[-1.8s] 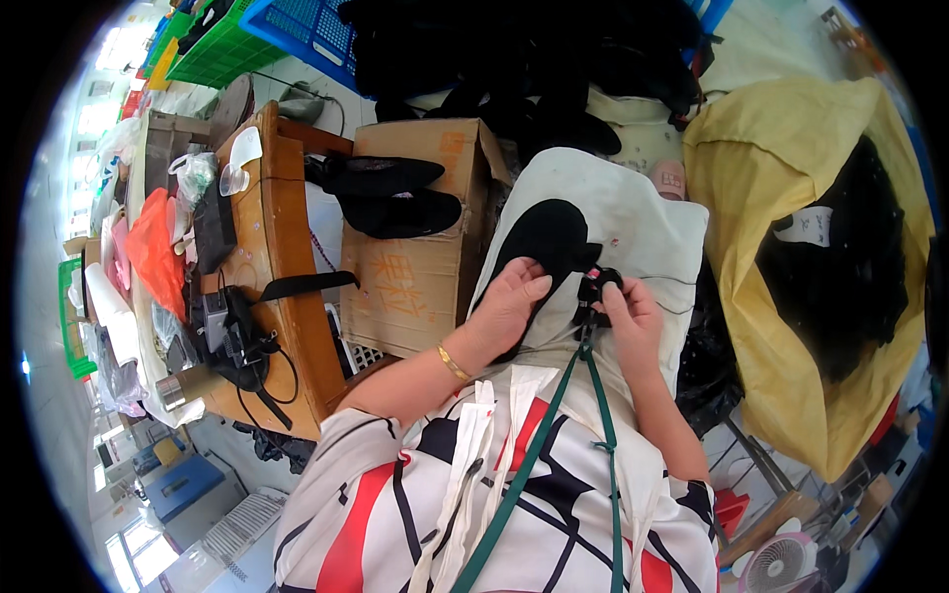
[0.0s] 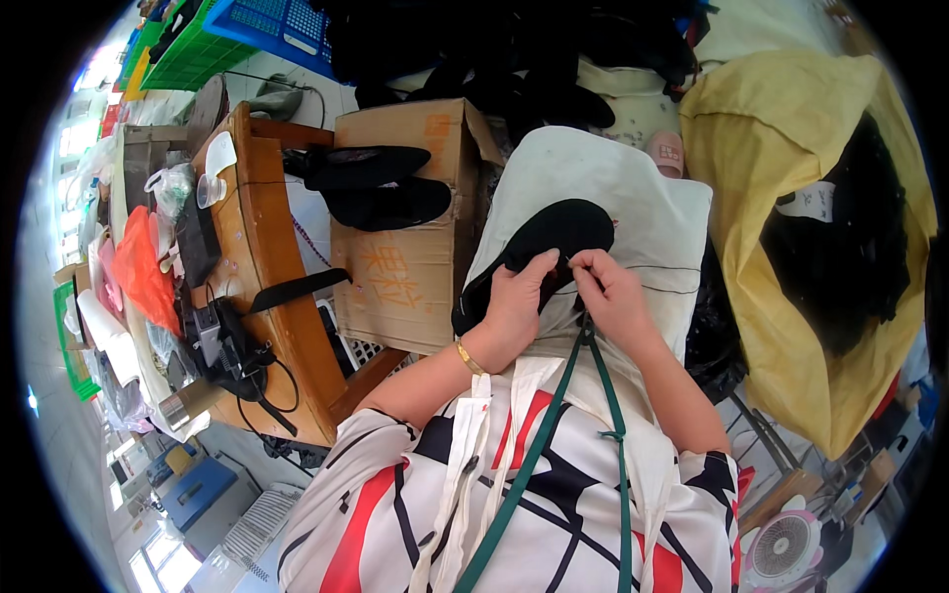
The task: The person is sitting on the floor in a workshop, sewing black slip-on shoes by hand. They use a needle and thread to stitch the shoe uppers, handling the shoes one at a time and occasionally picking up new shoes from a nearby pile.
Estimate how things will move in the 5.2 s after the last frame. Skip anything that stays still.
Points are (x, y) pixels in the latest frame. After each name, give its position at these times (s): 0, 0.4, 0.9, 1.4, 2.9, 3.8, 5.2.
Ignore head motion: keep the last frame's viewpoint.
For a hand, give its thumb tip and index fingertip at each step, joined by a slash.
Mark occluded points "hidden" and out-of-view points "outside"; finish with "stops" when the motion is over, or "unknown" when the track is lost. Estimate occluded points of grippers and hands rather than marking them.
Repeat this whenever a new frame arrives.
black slip-on shoe: (531, 258) (532, 256) (532, 270) (536, 259) (596, 274) stops
small black fabric bow: (565, 271) hidden hidden hidden (600, 320) (617, 326) (612, 327)
sewing needle with black thread: (572, 267) (568, 263) (576, 261) (706, 294) (611, 319) (612, 333) hidden
left hand: (554, 255)/(550, 250) (550, 252)/(548, 253) (572, 280)/(577, 275) (577, 255)/(561, 266) (589, 301)/(593, 311) (604, 325)/(606, 320) (599, 328)/(600, 323)
right hand: (579, 273)/(577, 265) (574, 269)/(575, 260) (583, 266)/(587, 257) (734, 277)/(733, 279) (625, 334)/(623, 325) (619, 335)/(615, 335) (616, 344)/(607, 319)

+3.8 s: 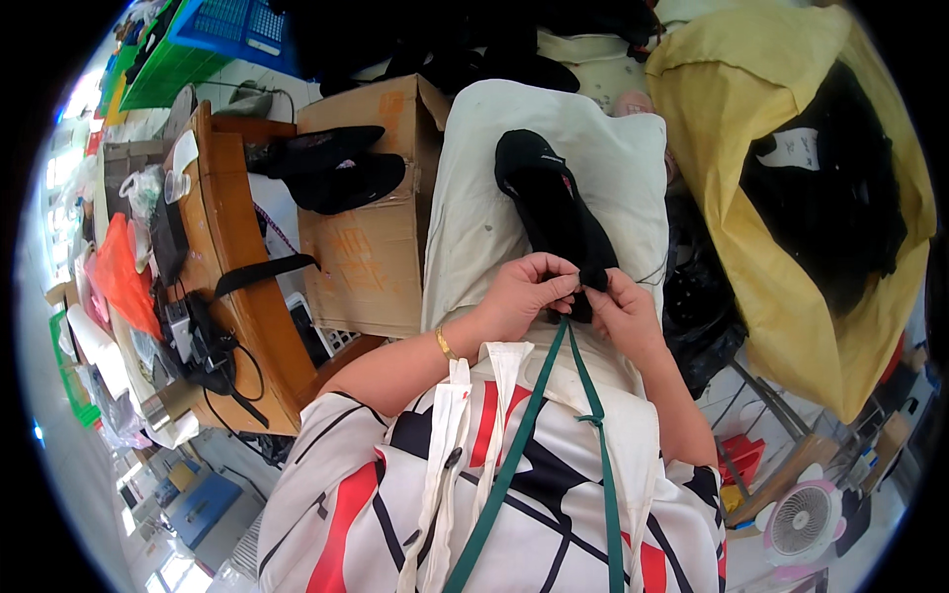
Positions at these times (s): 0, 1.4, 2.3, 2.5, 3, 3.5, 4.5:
black slip-on shoe: (555, 212) (555, 212) (555, 212) (547, 228) (548, 238) stops
small black fabric bow: (587, 279) (582, 281) (521, 262) (525, 263) (551, 269) (560, 282) (553, 295)
sewing needle with black thread: (583, 288) hidden (561, 263) (550, 260) (687, 276) (641, 280) (561, 289)
left hand: (572, 278)/(574, 273) (568, 284)/(569, 280) (542, 268)/(540, 263) (546, 273)/(542, 267) (550, 271)/(552, 266) (556, 283)/(557, 277) (536, 303)/(543, 299)
right hand: (590, 289)/(586, 289) (587, 298)/(574, 271) (572, 261)/(572, 254) (559, 265)/(563, 266) (733, 220)/(721, 234) (929, 367)/(929, 360) (575, 296)/(567, 286)

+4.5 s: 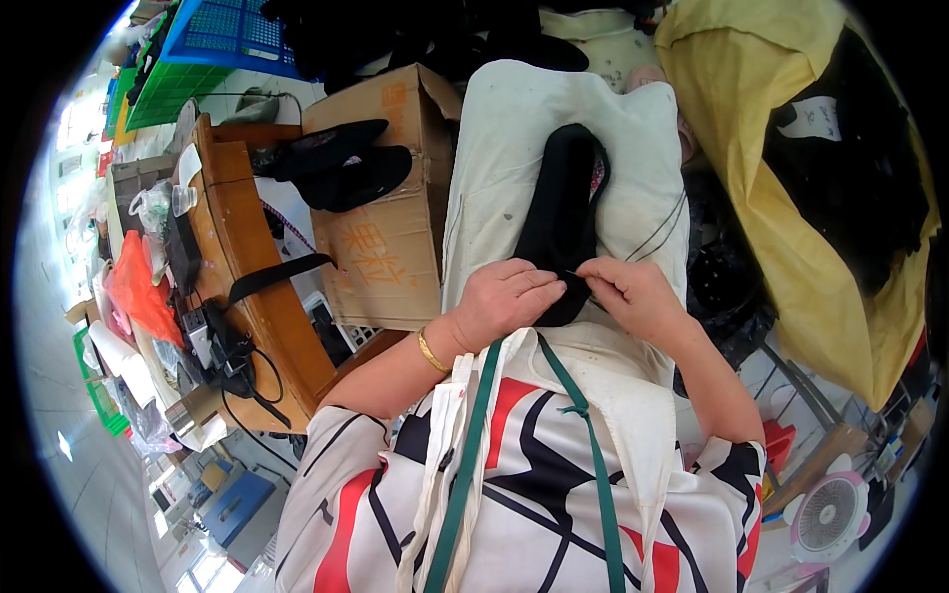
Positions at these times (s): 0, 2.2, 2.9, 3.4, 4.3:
sewing needle with black thread: (578, 276) hidden (570, 280) (568, 279) (559, 267)
left hand: (553, 292)/(560, 288) (558, 284)/(558, 273) (553, 281)/(546, 271) (552, 281)/(547, 270) (552, 288)/(554, 276)

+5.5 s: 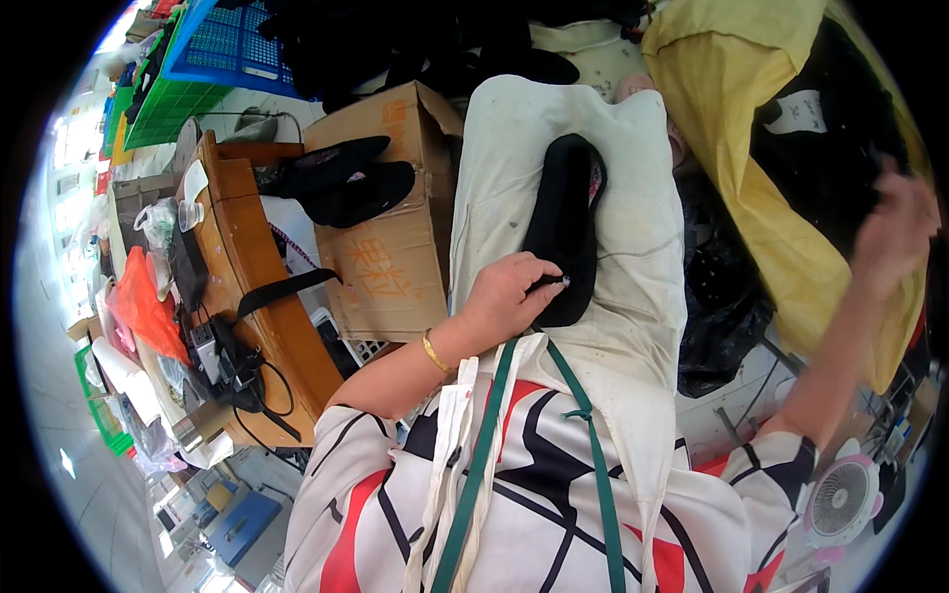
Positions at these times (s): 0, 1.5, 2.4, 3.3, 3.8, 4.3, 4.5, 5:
black slip-on shoe: (564, 227) (550, 183) (510, 231) (511, 230) (512, 230) (514, 222) (516, 226) (523, 227)
small black fabric bow: (562, 282) hidden hidden (502, 206) (504, 199) (494, 186) stops
sewing needle with black thread: hidden (646, 265) (547, 181) (508, 173) (509, 171) (541, 168) (504, 176) (547, 213)
left hand: (558, 289)/(557, 278) (506, 238)/(483, 228) (490, 178)/(465, 187) (502, 218)/(488, 213) (501, 210)/(496, 211) (484, 175)/(484, 199) (490, 174)/(486, 192) (487, 179)/(485, 190)
right hand: (900, 172)/(893, 177) (653, 275)/(663, 276) (543, 164)/(548, 157) (519, 206)/(513, 195) (516, 202)/(515, 193) (540, 169)/(562, 174) (529, 138)/(531, 171) (595, 177)/(589, 216)

